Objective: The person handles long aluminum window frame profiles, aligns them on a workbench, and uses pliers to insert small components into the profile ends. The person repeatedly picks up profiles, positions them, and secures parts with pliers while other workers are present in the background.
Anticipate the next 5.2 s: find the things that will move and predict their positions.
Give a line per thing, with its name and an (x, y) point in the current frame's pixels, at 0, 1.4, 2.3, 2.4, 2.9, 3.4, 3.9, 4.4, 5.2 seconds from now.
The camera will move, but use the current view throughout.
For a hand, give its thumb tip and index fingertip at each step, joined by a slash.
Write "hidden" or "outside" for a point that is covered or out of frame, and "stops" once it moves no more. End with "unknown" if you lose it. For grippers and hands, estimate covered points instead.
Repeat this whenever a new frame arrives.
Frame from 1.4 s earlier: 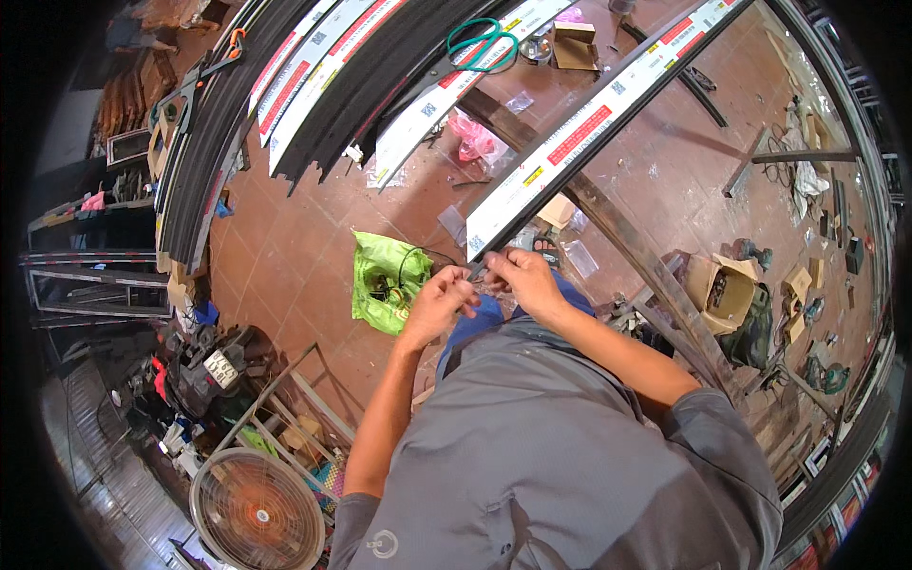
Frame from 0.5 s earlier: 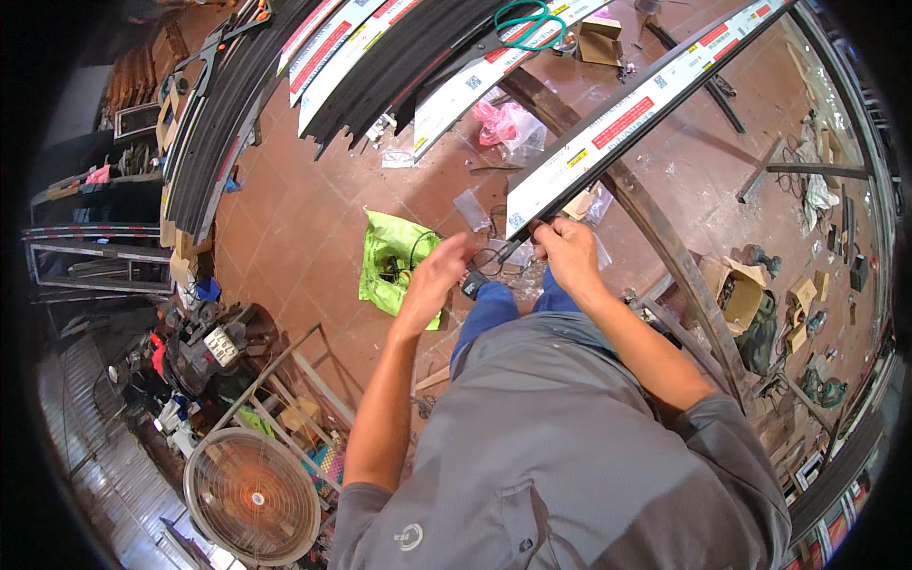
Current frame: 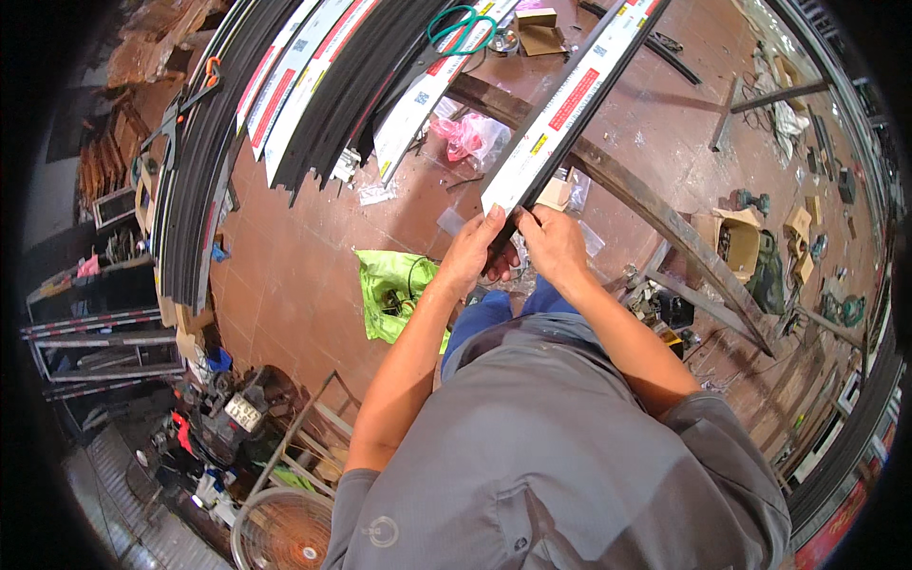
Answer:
long aluminum profile with white labeled film: (584, 83) (589, 79) (597, 71) (593, 73) (602, 102) (607, 104) (597, 81) (616, 55) (632, 23)
black rubber seal strip: (513, 228) (567, 152) (603, 97) (598, 102) (599, 107) (599, 113) (600, 122) (626, 76) (640, 69)
left hand: (497, 205)/(514, 229) (503, 213)/(511, 243) (496, 234)/(503, 262) (498, 238)/(502, 264) (494, 255)/(502, 276) (502, 258)/(506, 273) (496, 235)/(516, 262) (481, 253)/(501, 276) (481, 266)/(492, 278)
right hand: (520, 213)/(531, 232) (587, 128)/(594, 136) (660, 19)/(661, 25) (663, 11)/(666, 17) outside (686, 24)/(689, 27) (597, 134)/(604, 145) (658, 25)/(655, 39) outside

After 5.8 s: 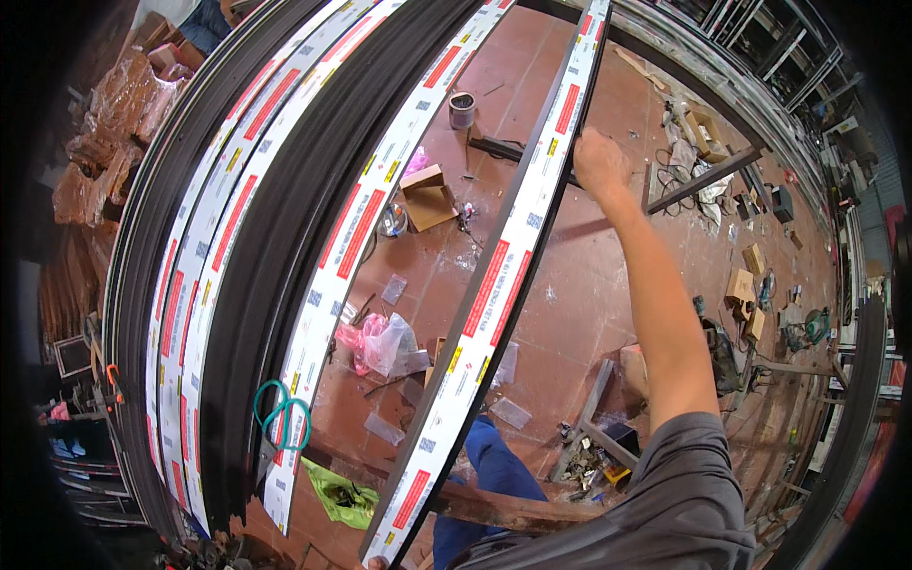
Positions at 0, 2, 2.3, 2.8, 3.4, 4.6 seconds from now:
long aluminum profile with white labeled film: (504, 278) (525, 440) outside outside outside hidden
left hand: (373, 554)/(390, 558) (375, 528)/(347, 500) outside unknown
right hand: (581, 143)/(586, 145) (778, 151)/(723, 103) outside unknown

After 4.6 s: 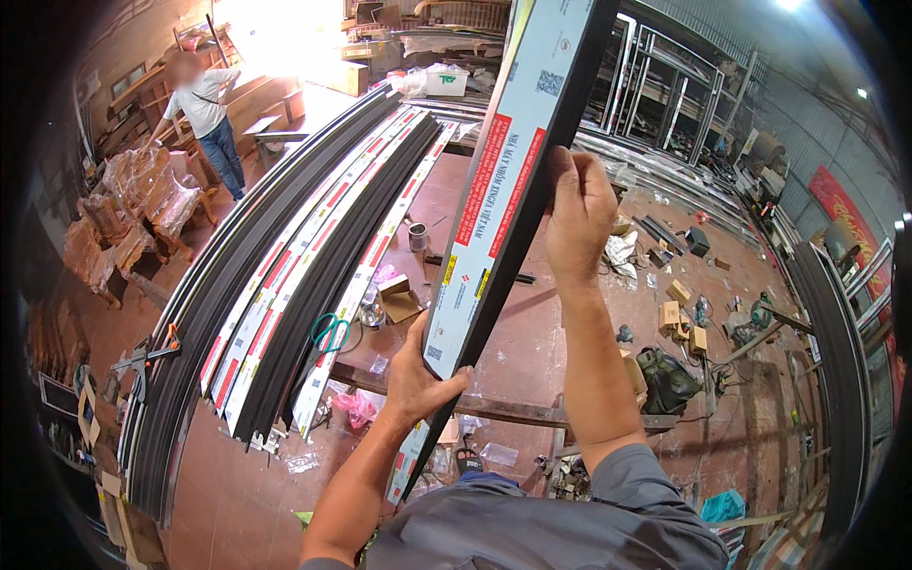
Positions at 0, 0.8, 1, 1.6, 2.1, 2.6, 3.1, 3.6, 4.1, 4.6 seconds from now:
long aluminum profile with white labeled film: (496, 214) (552, 321) (492, 424) (467, 449) (492, 426) (482, 441) (480, 456) (475, 456) (469, 457) (582, 342)
left hand: (466, 372)/(430, 309) (512, 396)/(501, 335) (553, 411)/(546, 363) (572, 399)/(560, 359) (597, 382)/(585, 335) (609, 377)/(594, 322) (623, 365)/(601, 308) unknown
right hand: (556, 158)/(548, 168) (593, 311)/(603, 321) (653, 330)/(652, 338) (670, 290)/(666, 301) (704, 269)/(701, 282) (690, 265)/(687, 277) (666, 250)/(665, 261) (654, 232)/(653, 243) (650, 212)/(650, 224) (731, 114)/(738, 116)

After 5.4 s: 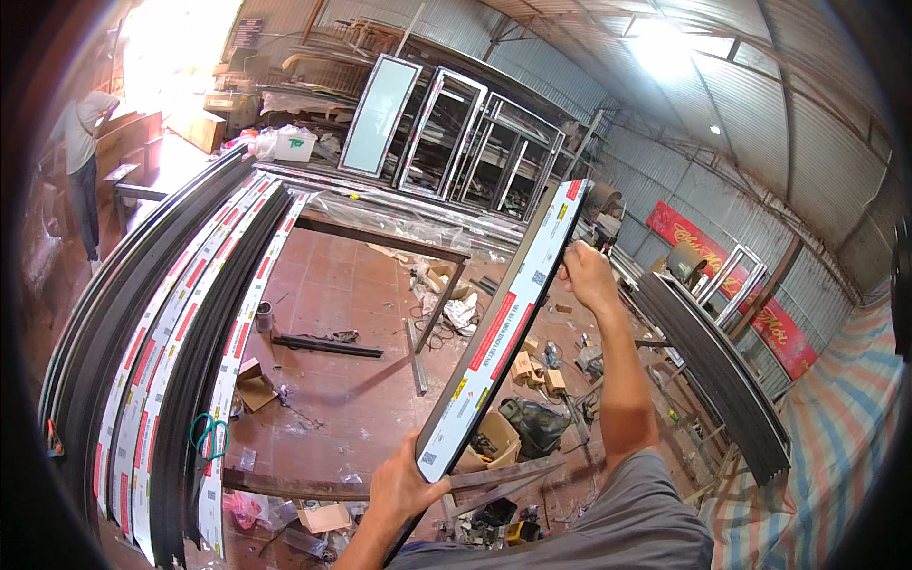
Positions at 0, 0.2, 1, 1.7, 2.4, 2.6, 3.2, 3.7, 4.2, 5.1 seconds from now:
long aluminum profile with white labeled film: (477, 378) (479, 372) (485, 363) (457, 376) (455, 398) (454, 404) (451, 404) (444, 399) (442, 398) (400, 393)
black rubber seal strip: (513, 349) (514, 348) (516, 354) (491, 361) (498, 376) (497, 380) (476, 388) (471, 385) (469, 383) (463, 369)
left hand: (446, 478)/(418, 432) (445, 482)/(414, 434) (436, 496)/(405, 446) (424, 500)/(398, 462) (420, 522)/(396, 485) (420, 525)/(395, 487) (417, 520)/(385, 488) (410, 517)/(379, 488) (410, 518)/(377, 490) (402, 510)/(378, 484)
right hand: (567, 250)/(566, 262) (561, 252)/(566, 261) (586, 211)/(590, 222) (557, 248)/(544, 248) (573, 229)/(563, 230) (572, 234)/(562, 234) (524, 294)/(528, 303) (508, 298)/(512, 305) (503, 305)/(507, 312) (466, 357)/(471, 369)

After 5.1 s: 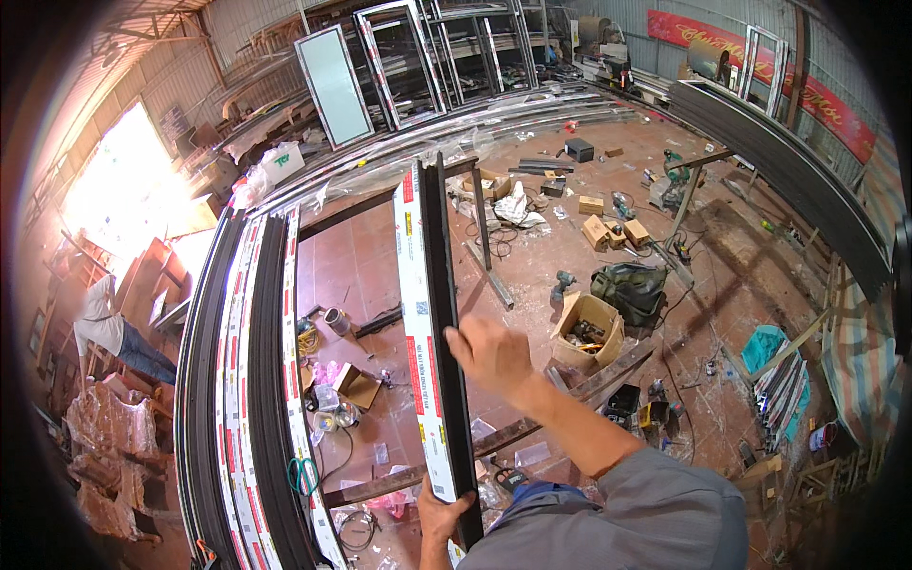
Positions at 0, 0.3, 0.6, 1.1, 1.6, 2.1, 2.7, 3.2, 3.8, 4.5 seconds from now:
long aluminum profile with white labeled film: (433, 373) (430, 375) (429, 374) (425, 370) (419, 379) (434, 396) (448, 418) (357, 333) (385, 344) (400, 409)
black rubber seal strip: (457, 342) (454, 346) (451, 345) (449, 342) (440, 336) (455, 358) (462, 375) hidden hidden hidden
left hand: (473, 496)/(447, 473) (473, 491)/(441, 471) (473, 490)/(437, 471) (472, 487)/(441, 469) (465, 503)/(448, 478) (475, 526)/(458, 502) (479, 531)/(460, 510) (378, 363)/(341, 360) (431, 529)/(413, 533) (430, 512)/(433, 510)
right hand: (453, 328)/(471, 336) (448, 357)/(464, 362) (450, 361)/(463, 363) (449, 367)/(463, 368) (438, 340)/(447, 344) (437, 251)/(446, 266) (438, 210)/(435, 207) (421, 482)/(414, 481) (390, 325)/(384, 335) (414, 346)/(397, 369)

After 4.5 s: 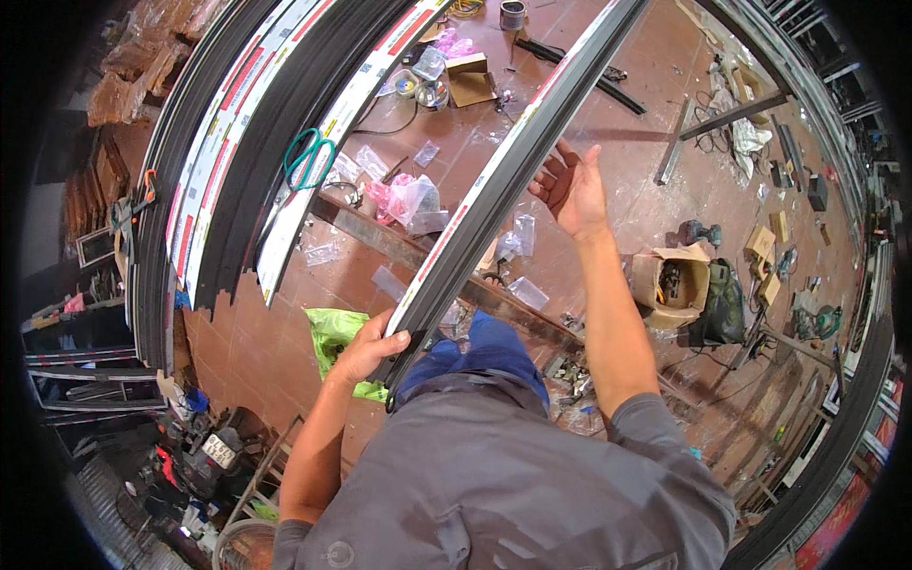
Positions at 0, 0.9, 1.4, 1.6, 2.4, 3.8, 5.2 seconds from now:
long aluminum profile with white labeled film: (502, 185) (510, 190) (518, 191) (521, 184) (412, 265) (398, 269) (428, 249)
left hand: (408, 337)/(412, 317) (401, 389)/(398, 386) (404, 383)/(402, 382) (403, 383)/(401, 384) (414, 402)/(402, 387) (407, 381)/(408, 384) (404, 384)/(394, 388)
right hand: (598, 148)/(547, 141) (517, 142)/(530, 139) (527, 138)/(528, 137) (533, 135)/(535, 136) (432, 384)/(419, 373) (393, 311)/(404, 286) (428, 359)/(424, 362)

